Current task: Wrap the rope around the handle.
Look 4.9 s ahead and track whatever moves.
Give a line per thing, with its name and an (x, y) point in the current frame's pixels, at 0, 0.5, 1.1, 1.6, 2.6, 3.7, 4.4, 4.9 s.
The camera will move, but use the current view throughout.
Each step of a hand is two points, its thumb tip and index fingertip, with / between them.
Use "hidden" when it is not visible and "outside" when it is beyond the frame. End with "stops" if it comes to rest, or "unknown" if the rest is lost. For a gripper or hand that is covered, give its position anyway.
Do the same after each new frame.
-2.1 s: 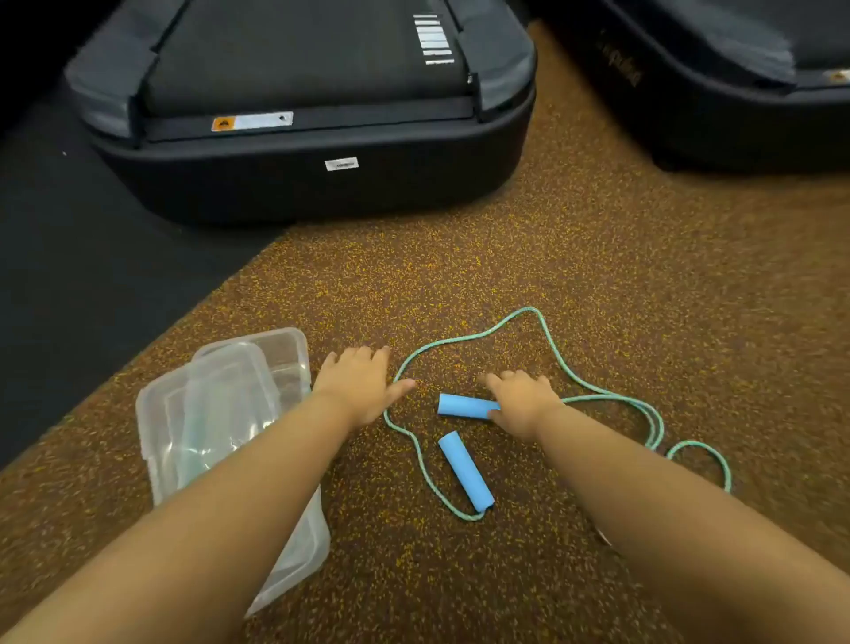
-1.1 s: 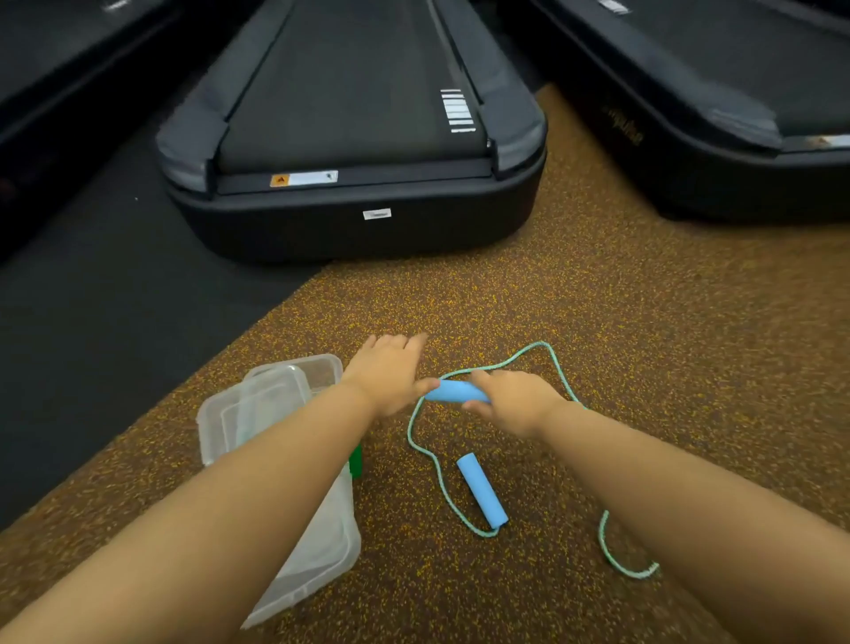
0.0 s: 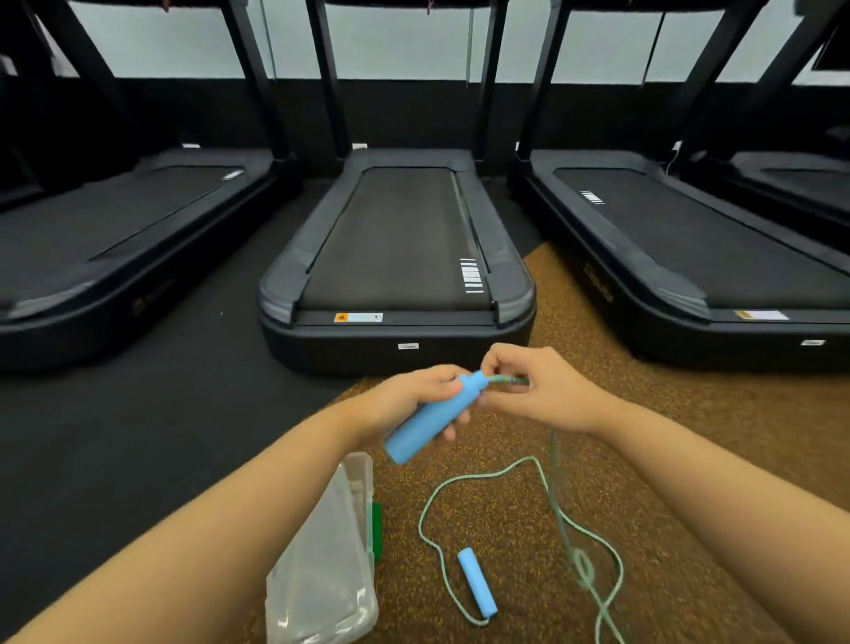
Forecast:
green jump rope with blue handles: (438, 416) (423, 397) (432, 345) (408, 330) (406, 417) (410, 420) (398, 450) (414, 433)
left hand: (467, 388)/(486, 395) (433, 322)/(461, 325) (420, 277)/(450, 255) (400, 265)/(432, 250) (430, 320)/(474, 348) (447, 386)/(468, 343) (447, 420)/(498, 396) (469, 418)/(489, 359)
right hand: (475, 398)/(485, 386) (476, 331)/(480, 375) (446, 384)/(442, 414) (437, 412)/(446, 443) (450, 316)/(463, 356) (443, 397)/(466, 405) (455, 347)/(486, 366) (458, 378)/(443, 391)

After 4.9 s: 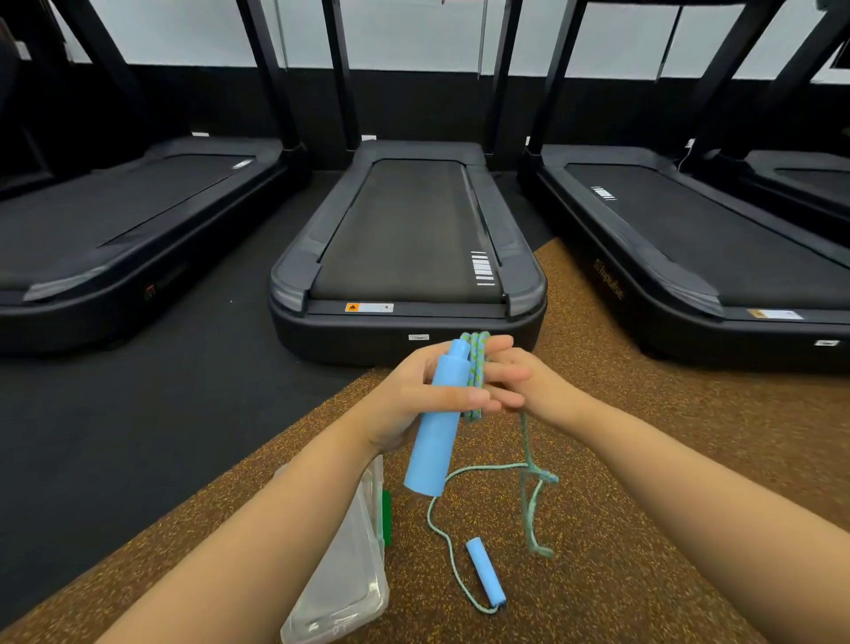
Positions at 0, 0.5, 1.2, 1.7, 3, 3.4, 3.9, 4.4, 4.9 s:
green jump rope with blue handles: (440, 416) (434, 388) (425, 390) (433, 428) (428, 389) (415, 380) (394, 376) (402, 399) (388, 404)
left hand: (500, 399)/(516, 343) (473, 342)/(490, 304) (461, 365)/(478, 318) (482, 413)/(486, 403) (483, 329)/(512, 304) (452, 318)/(489, 296) (407, 320)/(434, 304) (427, 364)/(437, 339) (414, 368)/(419, 356)
right hand: (479, 364)/(467, 376) (468, 378)/(483, 415) (479, 405)/(508, 423) (488, 395)/(501, 396) (484, 395)/(477, 398) (483, 418)/(470, 419) (473, 444)/(486, 450) (479, 409)/(493, 415) (486, 426)/(514, 420)

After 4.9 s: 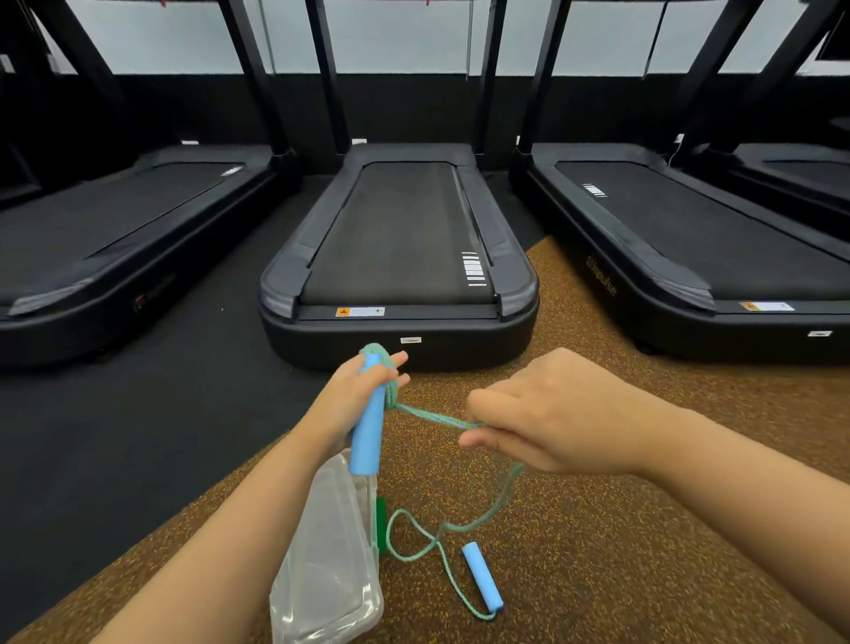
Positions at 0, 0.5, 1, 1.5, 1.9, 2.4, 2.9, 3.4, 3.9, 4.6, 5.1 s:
green jump rope with blue handles: (369, 412) (386, 475) (384, 394) (379, 375) (366, 382) (367, 403) (407, 455) (400, 447) (379, 404) (365, 387) (350, 404)
left hand: (398, 373)/(404, 361) (436, 453)/(507, 427) (420, 314)/(465, 284) (398, 310)/(420, 280) (373, 328)/(394, 305) (387, 352)/(414, 338) (457, 423)/(486, 389) (446, 419)/(489, 397) (408, 349)/(456, 320) (374, 330)/(404, 308) (361, 359)/(378, 339)
right hand: (464, 432)/(494, 424) (499, 318)/(531, 308) (460, 358)/(458, 364) (438, 449)/(458, 453) (450, 430)/(479, 440) (459, 389)/(501, 398) (450, 333)/(498, 333) (452, 348)/(503, 372) (440, 384)/(479, 403) (438, 388)/(473, 429) (455, 400)/(494, 416)

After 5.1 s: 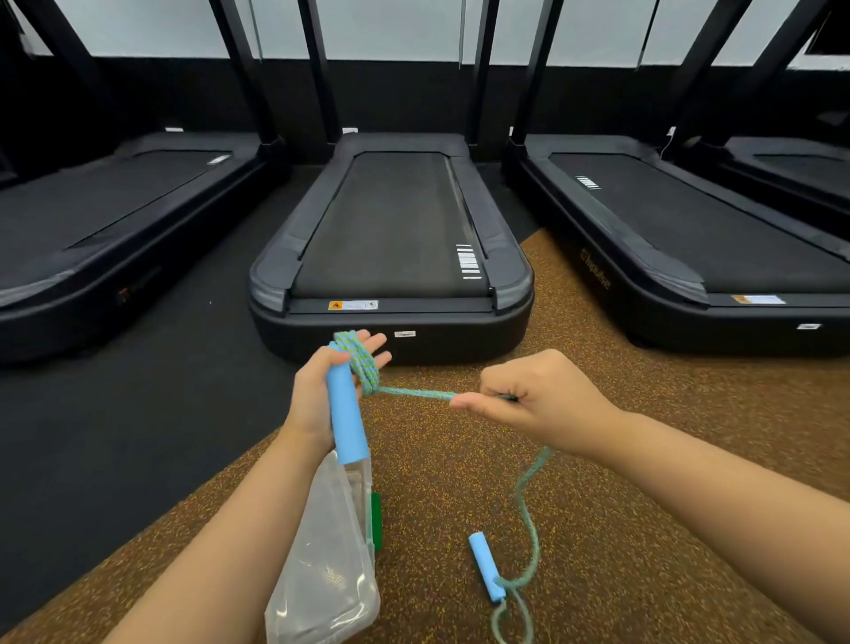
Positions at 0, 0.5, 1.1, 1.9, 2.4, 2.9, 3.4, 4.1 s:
green jump rope with blue handles: (347, 402) (391, 454) (397, 411) (390, 367) (380, 375) (399, 463) (413, 460) (432, 416)
left hand: (357, 355)/(375, 334) (448, 423)/(452, 413) (430, 388)/(477, 362) (401, 306)/(443, 272) (384, 322)/(397, 306) (464, 433)/(442, 431) (478, 434)/(531, 413) (460, 358)/(499, 321)
right hand: (457, 399)/(497, 414) (475, 311)/(514, 321) (472, 319)/(486, 355) (467, 408)/(502, 447) (482, 439)/(514, 464) (496, 362)/(526, 365) (483, 345)/(511, 365) (460, 399)/(470, 434)

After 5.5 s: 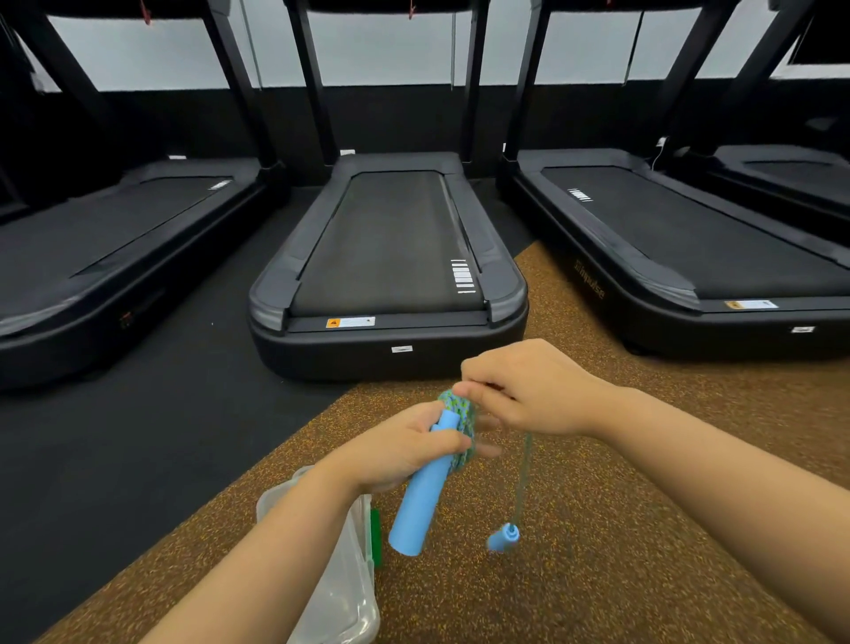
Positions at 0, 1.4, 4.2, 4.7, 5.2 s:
green jump rope with blue handles: (428, 478) (371, 388) (348, 369) (371, 370) (384, 388)
left hand: (477, 444)/(500, 421) (336, 319)/(376, 306) (358, 309)/(393, 283) (359, 309)/(395, 298) (433, 371)/(433, 324)
right hand: (456, 386)/(486, 397) (436, 372)/(462, 402) (429, 369)/(455, 388) (452, 388)/(481, 403) (458, 383)/(489, 387)

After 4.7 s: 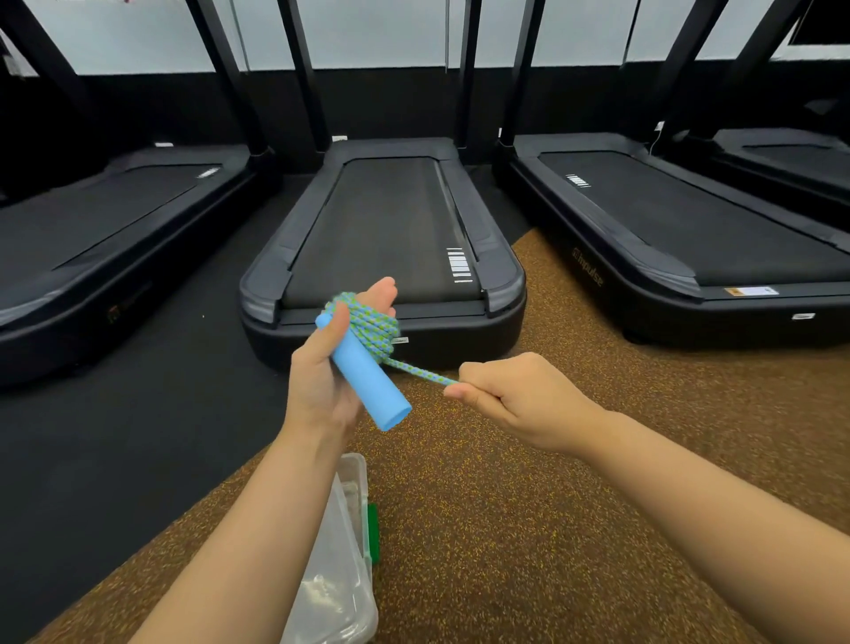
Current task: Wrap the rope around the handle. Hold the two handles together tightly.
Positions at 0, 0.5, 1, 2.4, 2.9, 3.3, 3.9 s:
green jump rope with blue handles: (363, 368) (377, 386) (409, 414) (361, 401) (356, 385) (368, 387) (395, 409)
left hand: (349, 302)/(388, 289) (430, 368)/(429, 316) (459, 435)/(437, 412) (334, 304)/(406, 311) (318, 299)/(373, 285) (326, 305)/(381, 298) (345, 311)/(412, 328)
right hand: (450, 385)/(481, 401) (457, 382)/(490, 384) (455, 356)/(497, 356) (426, 338)/(445, 365) (418, 393)/(409, 367) (415, 428)/(408, 369) (409, 437)/(397, 394)

